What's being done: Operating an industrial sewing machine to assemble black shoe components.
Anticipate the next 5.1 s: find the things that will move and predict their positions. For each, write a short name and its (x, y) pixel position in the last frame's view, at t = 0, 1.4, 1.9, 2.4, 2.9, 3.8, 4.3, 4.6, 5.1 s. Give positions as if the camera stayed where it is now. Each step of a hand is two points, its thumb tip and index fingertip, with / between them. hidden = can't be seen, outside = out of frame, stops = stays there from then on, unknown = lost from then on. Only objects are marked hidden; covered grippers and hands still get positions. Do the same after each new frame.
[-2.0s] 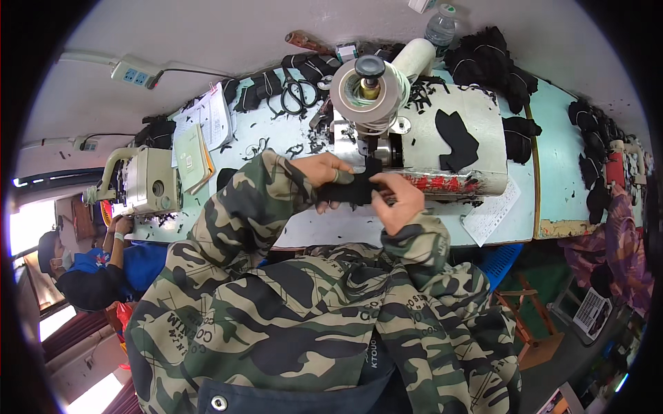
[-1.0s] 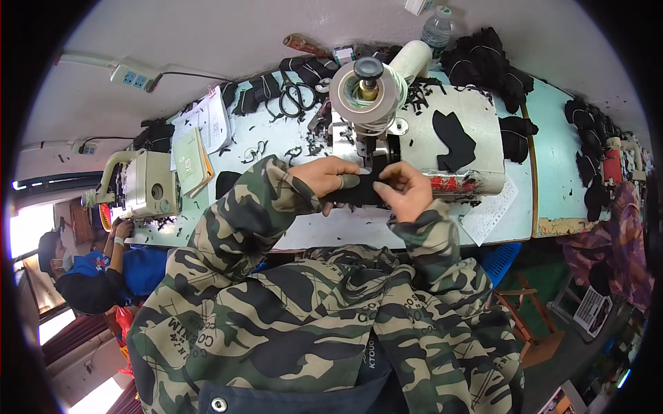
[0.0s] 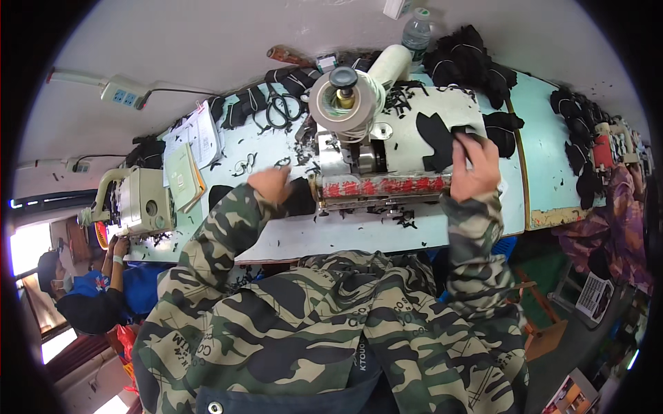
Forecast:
black fabric shoe piece: (466, 140) (444, 145) (444, 145) hidden hidden hidden hidden hidden hidden
black fabric shoe piece: (298, 197) (349, 180) (369, 178) (442, 142) (445, 145) (445, 145) hidden hidden hidden
black fabric shoe piece: hidden hidden hidden (301, 199) (315, 217) (373, 175) (444, 146) stops
black fabric shoe piece: hidden hidden hidden hidden hidden hidden (306, 199) (308, 200) (311, 215)
left hand: (290, 183)/(288, 176) (350, 170)/(357, 176) (349, 170)/(347, 172) (289, 203)/(292, 195) (306, 217)/(313, 208) (353, 168)/(356, 177) (295, 204)/(298, 195) (295, 205)/(296, 197) (309, 214)/(315, 204)
right hand: (441, 153)/(445, 140) (370, 178)/(380, 155) (377, 173)/(384, 160) (439, 163)/(447, 147) (369, 238)/(368, 228) (374, 183)/(381, 168) (436, 177)/(446, 158) (374, 218)/(377, 205) (360, 245)/(357, 232)

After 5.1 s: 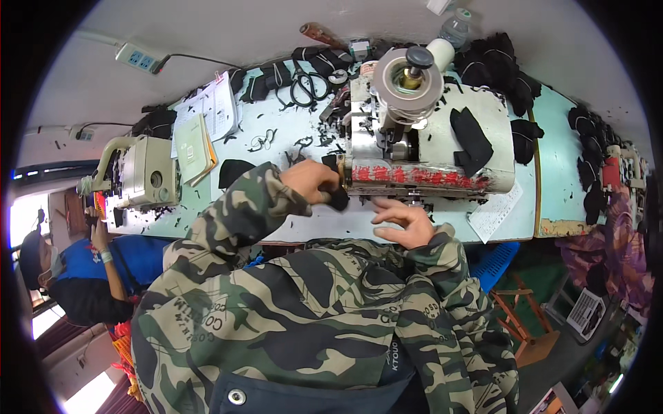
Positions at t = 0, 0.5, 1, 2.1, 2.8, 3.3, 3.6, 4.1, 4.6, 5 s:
black fabric shoe piece: (335, 195) (365, 174) (375, 161) (381, 161) (404, 171) (478, 148) stops
black fabric shoe piece: hidden hidden hidden hidden hidden (329, 180) (355, 216) (373, 177) (360, 161) (396, 176)
left hand: (329, 193)/(336, 184) (369, 165)/(371, 177) (370, 149)/(376, 155) (375, 148)/(375, 158) (375, 161)/(377, 163) (310, 187)/(314, 181) (337, 210)/(349, 202) (369, 168)/(374, 176) (366, 152)/(365, 162) (378, 154)/(378, 163)
right hand: (380, 229)/(378, 216) (377, 182)/(383, 168) (398, 167)/(409, 150) (398, 170)/(410, 151) (408, 176)/(414, 166) (453, 177)/(464, 161) (376, 227)/(375, 215) (387, 183)/(395, 170) (368, 185)/(366, 165) (392, 182)/(399, 163)

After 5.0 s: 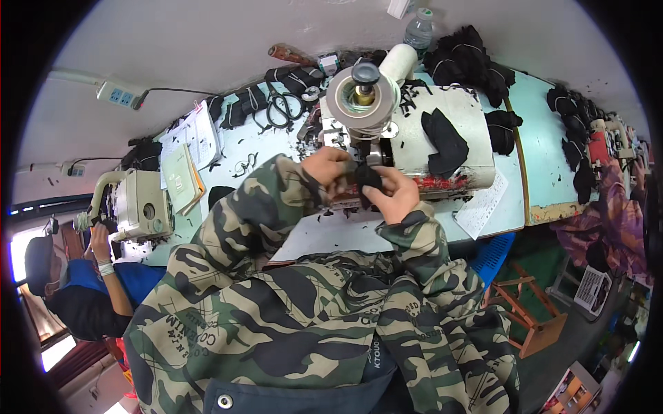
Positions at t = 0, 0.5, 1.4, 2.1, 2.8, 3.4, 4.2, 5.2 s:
black fabric shoe piece: (368, 181) (450, 146) (450, 146) (450, 146) (450, 146) hidden hidden hidden
black fabric shoe piece: hidden (309, 200) (331, 193) (328, 173) (376, 174) (450, 146) stops
black fabric shoe piece: hidden hidden hidden hidden hidden (312, 201) (349, 212) (404, 155)
left hand: (350, 162)/(352, 170) (295, 204)/(298, 194) (341, 178)/(344, 189) (340, 161)/(340, 170) (356, 169)/(354, 171) (303, 206)/(307, 198) (343, 209)/(349, 204) (314, 146)/(316, 142)
right hand: (366, 187)/(372, 168) (436, 181)/(442, 167) (352, 197)/(355, 181) (338, 194)/(337, 174) (383, 172)/(396, 150) (415, 182)/(423, 169) (372, 211)/(372, 199) (420, 165)/(422, 156)

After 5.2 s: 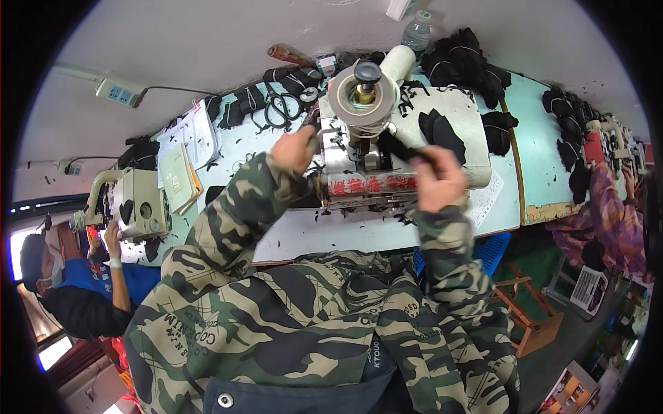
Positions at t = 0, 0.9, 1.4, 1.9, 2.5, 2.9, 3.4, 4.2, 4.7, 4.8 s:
black fabric shoe piece: (402, 151) (448, 150) (448, 150) (448, 150) hidden hidden hidden hidden hidden hidden
black fabric shoe piece: hidden (310, 200) (345, 209) (333, 170) (463, 133) (448, 148) (448, 148) (448, 148) hidden hidden
black fabric shoe piece: hidden hidden hidden hidden hidden (309, 198) (341, 192) (390, 172) (450, 149) (450, 149)
left hand: (312, 142)/(314, 138) (300, 203)/(298, 196) (340, 208)/(348, 200) (346, 159)/(345, 167) (300, 191)/(301, 181) (299, 204)/(304, 196) (343, 187)/(347, 195) (330, 143)/(333, 141) (300, 203)/(308, 193) (296, 199)/(306, 191)
right hand: (418, 162)/(421, 152) outside (362, 206)/(360, 195) (357, 181)/(352, 171) (462, 150)/(467, 138) (388, 208)/(390, 198) (362, 195)/(364, 179) (389, 181)/(395, 171) (392, 202)/(399, 187) (378, 212)/(379, 199)

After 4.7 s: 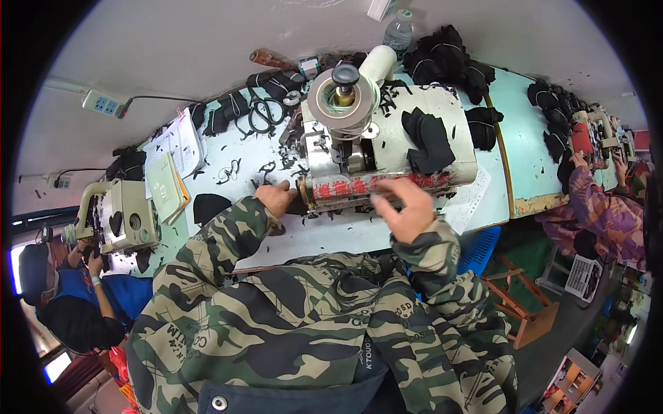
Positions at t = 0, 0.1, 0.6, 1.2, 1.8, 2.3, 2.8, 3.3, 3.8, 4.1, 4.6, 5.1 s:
black fabric shoe piece: (296, 202) (295, 200) (327, 196) (358, 172) (432, 142) (433, 144) (433, 144) (433, 144) (433, 144) (433, 144) hidden hidden
black fabric shoe piece: hidden hidden hidden hidden (298, 204) (297, 211) (298, 209) (315, 230) (318, 181) (352, 170) (442, 124) (432, 144)
left hand: (286, 204)/(293, 195) (282, 201)/(291, 192) (327, 188)/(332, 194) (340, 161)/(341, 169) (285, 209)/(290, 199) (287, 209)/(291, 204) (289, 211)/(291, 203) (316, 224)/(319, 215) (326, 167)/(331, 174) (339, 162)/(344, 168) (279, 206)/(280, 198) (280, 208)/(285, 202)
right hand: (378, 200)/(384, 185) (363, 211)/(364, 198) (344, 195)/(344, 186) (364, 179)/(369, 168) (433, 171)/(436, 155) (349, 225)/(347, 214) (353, 221)/(352, 212) (336, 235)/(332, 223) (334, 188)/(333, 176) (362, 173)/(372, 154) (447, 153)/(446, 143) (350, 233)/(347, 224)

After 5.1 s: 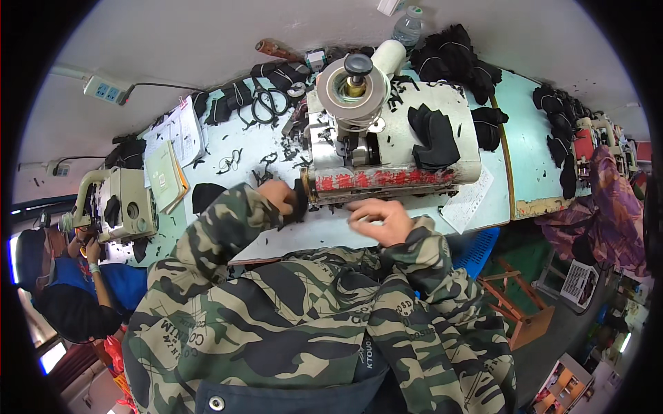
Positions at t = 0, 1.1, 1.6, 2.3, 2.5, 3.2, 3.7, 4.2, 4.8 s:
black fabric shoe piece: (298, 202) (355, 183) (444, 140) (444, 140) (444, 140) hidden hidden hidden hidden
black fabric shoe piece: hidden hidden (300, 196) (327, 181) (321, 168) (447, 140) stops
black fabric shoe piece: hidden hidden hidden hidden hidden (296, 200) (294, 198) (336, 206) (359, 162)
left hand: (283, 199)/(287, 193) (332, 143)/(335, 147) (286, 201)/(292, 193) (333, 169)/(336, 181) (329, 153)/(331, 160) (284, 201)/(287, 193) (280, 199)/(287, 192) (330, 210)/(336, 201) (339, 157)/(345, 158)
right hand: (354, 227)/(351, 218) (359, 185)/(361, 176) (411, 171)/(421, 157) (345, 186)/(345, 172) (337, 180)/(339, 164) (440, 159)/(446, 148) (457, 147)/(477, 137) (356, 211)/(352, 200) (370, 166)/(381, 151)

